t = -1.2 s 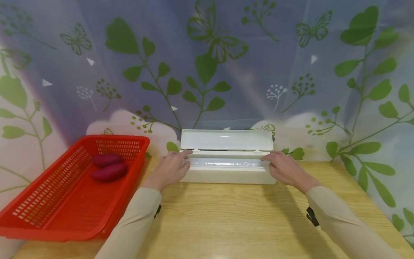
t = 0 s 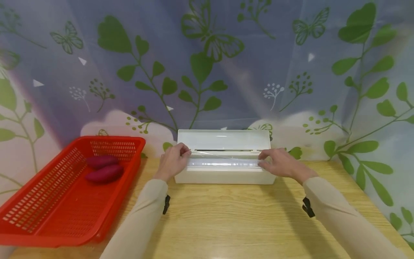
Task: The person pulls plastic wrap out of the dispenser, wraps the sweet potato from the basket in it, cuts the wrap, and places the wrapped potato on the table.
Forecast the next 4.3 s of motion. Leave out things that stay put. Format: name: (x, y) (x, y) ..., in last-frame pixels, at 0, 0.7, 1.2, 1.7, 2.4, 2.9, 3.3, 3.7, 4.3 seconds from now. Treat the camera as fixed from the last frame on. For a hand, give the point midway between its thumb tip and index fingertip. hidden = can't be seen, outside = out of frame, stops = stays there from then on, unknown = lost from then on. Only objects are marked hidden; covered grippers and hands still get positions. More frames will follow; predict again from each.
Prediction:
clear plastic wrap sheet: (225, 158) (226, 157) (226, 159) (226, 156) (226, 152) (227, 149) (227, 148) (227, 145) (228, 142)
left hand: (191, 151) (189, 153) (191, 157) (189, 146) (188, 140) (187, 137) (187, 135) (186, 132) (186, 128)
right hand: (256, 160) (259, 154) (259, 155) (261, 149) (263, 140) (265, 136) (265, 133) (266, 130) (269, 126)

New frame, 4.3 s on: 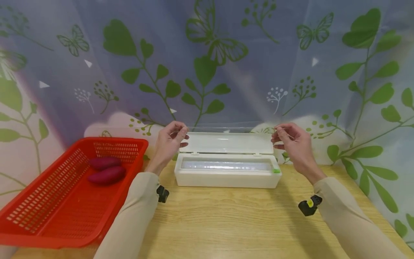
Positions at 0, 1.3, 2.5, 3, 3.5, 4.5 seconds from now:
clear plastic wrap sheet: (230, 145) (229, 142) (229, 137) (230, 135) (230, 132) (230, 128)
left hand: (189, 130) (186, 125) (185, 117) (185, 113) (183, 108) (180, 99)
right hand: (272, 129) (274, 123) (279, 113) (282, 110) (283, 106) (289, 97)

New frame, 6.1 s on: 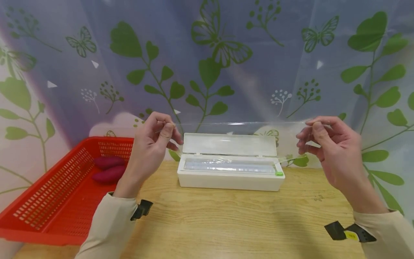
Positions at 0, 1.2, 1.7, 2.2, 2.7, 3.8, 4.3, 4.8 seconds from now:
clear plastic wrap sheet: (237, 142) (234, 181) (230, 211) (233, 220) (232, 222) stops
left hand: (177, 128) (190, 181) (192, 214) (190, 238) (193, 231) (193, 238) (192, 237) (196, 206)
right hand: (305, 128) (287, 184) (279, 227) (277, 245) (277, 251) (262, 217) (263, 223) (263, 222)

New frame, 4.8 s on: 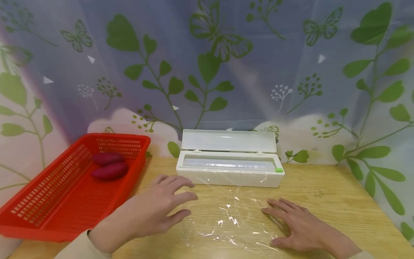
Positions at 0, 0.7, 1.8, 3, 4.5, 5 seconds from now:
purple sweet potato: (110, 171) (110, 171) (110, 171) (114, 170) (113, 169) (106, 150)
left hand: (194, 203) (168, 156) (129, 158) (124, 169) (126, 167) (117, 149)

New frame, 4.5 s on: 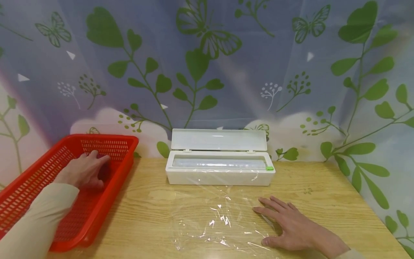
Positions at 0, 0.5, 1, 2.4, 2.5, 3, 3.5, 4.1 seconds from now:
purple sweet potato: (97, 172) (89, 152) (94, 147) (145, 163) (155, 166) (205, 196) (223, 205) (223, 214)
left hand: (113, 170) (103, 151) (111, 147) (159, 158) (166, 163) (214, 190) (229, 199) (229, 209)

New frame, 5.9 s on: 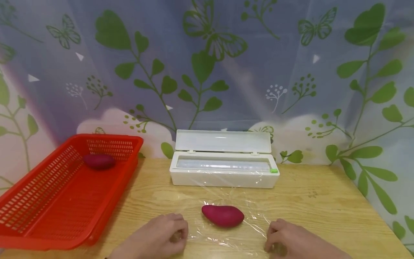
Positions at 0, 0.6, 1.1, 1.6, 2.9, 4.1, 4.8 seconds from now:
clear plastic wrap sheet: (225, 217) (225, 216) (225, 212) (225, 211) (223, 202) (225, 201) (224, 197)
left hand: (186, 236) (184, 226) (182, 225) (182, 225) (183, 196) (201, 203) (217, 208)
right hand: (264, 252) (264, 253) (267, 241) (269, 245) (263, 203) (261, 205) (232, 208)

